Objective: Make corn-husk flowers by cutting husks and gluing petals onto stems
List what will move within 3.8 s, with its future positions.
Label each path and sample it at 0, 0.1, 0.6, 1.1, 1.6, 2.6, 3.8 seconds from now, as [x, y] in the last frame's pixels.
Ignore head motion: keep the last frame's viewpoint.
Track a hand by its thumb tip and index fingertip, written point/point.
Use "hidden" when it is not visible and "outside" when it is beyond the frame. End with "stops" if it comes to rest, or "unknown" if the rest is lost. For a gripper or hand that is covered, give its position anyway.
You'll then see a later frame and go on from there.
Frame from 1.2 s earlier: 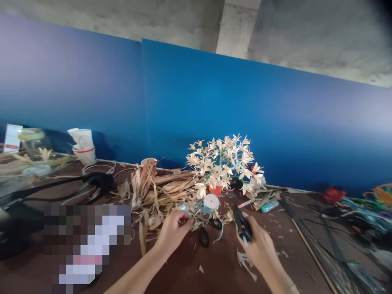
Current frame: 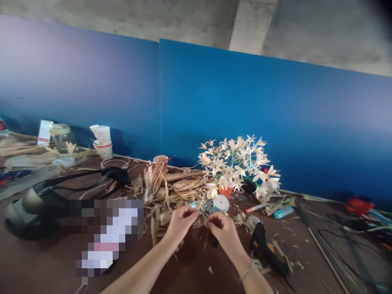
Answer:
small corn-husk flower on a stem: [202, 205] [203, 206] [208, 218] [208, 218] stops
left hand: [199, 212]/[198, 218] [201, 213]/[200, 220] [207, 220]/[203, 227] [207, 222]/[204, 228] [207, 222]/[205, 228] [208, 221]/[205, 227] [212, 224]/[210, 226]
right hand: [209, 223]/[208, 224] [210, 221]/[211, 223] [212, 217]/[212, 219] [211, 218]/[210, 220] [212, 217]/[211, 218] [217, 215]/[215, 213] [215, 214]/[214, 219]

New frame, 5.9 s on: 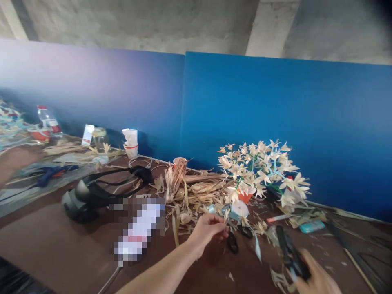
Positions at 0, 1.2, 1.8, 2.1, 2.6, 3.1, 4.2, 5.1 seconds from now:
black hot glue gun: [292, 256] [243, 247] [244, 248] [245, 247] [259, 245] [281, 253] [285, 255] [285, 255]
small corn-husk flower on a stem: [227, 216] [227, 219] [227, 220] [228, 220] [227, 220] [220, 212] [217, 206] [221, 211]
left hand: [228, 223]/[223, 225] [230, 227]/[223, 228] [229, 226]/[223, 228] [230, 227]/[223, 228] [227, 226]/[225, 229] [223, 219]/[221, 221] [217, 211]/[215, 213] [220, 216]/[218, 219]
right hand: [293, 265]/[287, 251] [243, 253]/[240, 249] [245, 254]/[240, 248] [245, 251]/[241, 249] [262, 255]/[259, 253] [291, 271]/[287, 255] [219, 220]/[218, 220] [224, 215]/[223, 217]

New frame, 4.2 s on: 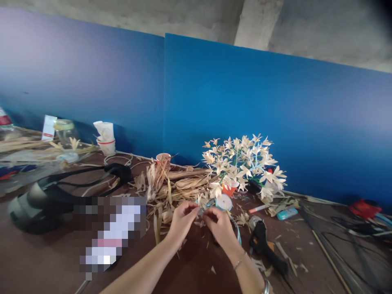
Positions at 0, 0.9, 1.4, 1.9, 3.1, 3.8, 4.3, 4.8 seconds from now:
small corn-husk flower on a stem: [202, 203] [205, 207] [205, 208] [204, 208] [207, 209] [208, 211] [207, 212] [207, 208]
left hand: [201, 208]/[200, 209] [204, 212]/[202, 215] [204, 212]/[201, 216] [203, 212]/[199, 214] [207, 216]/[204, 218] [209, 217]/[205, 222] [207, 218]/[205, 223] [206, 214]/[204, 218]
right hand: [204, 216]/[203, 216] [209, 210]/[207, 213] [208, 213]/[206, 208] [207, 215]/[208, 217] [211, 212]/[210, 215] [214, 215]/[212, 217] [213, 216]/[212, 219] [215, 213]/[215, 209]

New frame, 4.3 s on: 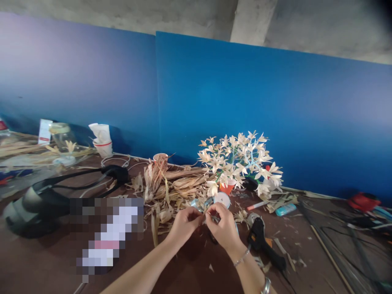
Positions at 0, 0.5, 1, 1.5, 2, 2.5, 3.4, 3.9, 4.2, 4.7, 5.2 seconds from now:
black hot glue gun: [261, 240] [261, 240] [257, 238] [253, 229] [217, 234] [217, 233] [217, 234] [218, 233] [219, 236] [253, 236] [262, 241]
small corn-husk flower on a stem: [205, 210] [204, 206] [202, 204] [203, 205] [204, 208] [204, 208] [204, 209] [205, 208] [204, 212] [201, 201] [193, 198]
left hand: [205, 216]/[202, 221] [203, 212]/[202, 217] [203, 210]/[202, 216] [203, 211]/[202, 216] [206, 213]/[203, 217] [206, 213]/[202, 218] [205, 214]/[202, 218] [205, 214]/[202, 218] [202, 219]/[204, 222] [199, 208]/[198, 211] [193, 204]/[193, 206]
right hand: [210, 214]/[209, 217] [212, 211]/[212, 207] [267, 247]/[264, 239] [254, 236]/[251, 225] [223, 235]/[217, 232] [223, 236]/[217, 230] [222, 237]/[218, 231] [223, 237]/[219, 232] [225, 238]/[222, 235] [258, 250]/[256, 234] [221, 226]/[216, 229]

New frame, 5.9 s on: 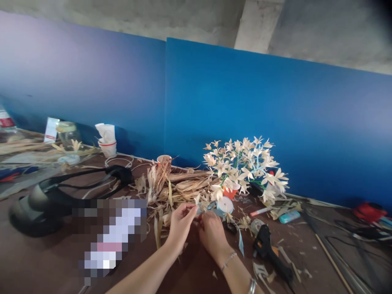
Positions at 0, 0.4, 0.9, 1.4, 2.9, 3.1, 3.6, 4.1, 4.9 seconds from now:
black hot glue gun: [267, 249] [267, 249] [267, 249] [267, 249] [267, 249] [267, 249] [266, 248] [266, 234] [225, 239]
small corn-husk flower on a stem: [197, 201] [197, 200] [205, 209] [206, 210] [209, 212] [210, 213] [207, 207] [207, 208] [209, 210]
small corn-husk petal: hidden [203, 218] [208, 211] [209, 212] hidden hidden hidden hidden hidden
left hand: [197, 206]/[197, 209] [198, 206]/[197, 211] [206, 214]/[204, 219] [207, 216]/[205, 220] [210, 218]/[208, 221] [209, 218]/[207, 219] [208, 214]/[205, 219] [208, 214]/[205, 221] [209, 218]/[206, 223]
right hand: [202, 222]/[198, 222] [209, 219]/[205, 221] [212, 213]/[209, 215] [212, 213]/[210, 215] [214, 212]/[212, 218] [214, 211]/[212, 218] [278, 257]/[276, 246] [266, 240]/[265, 232] [229, 247]/[224, 239]

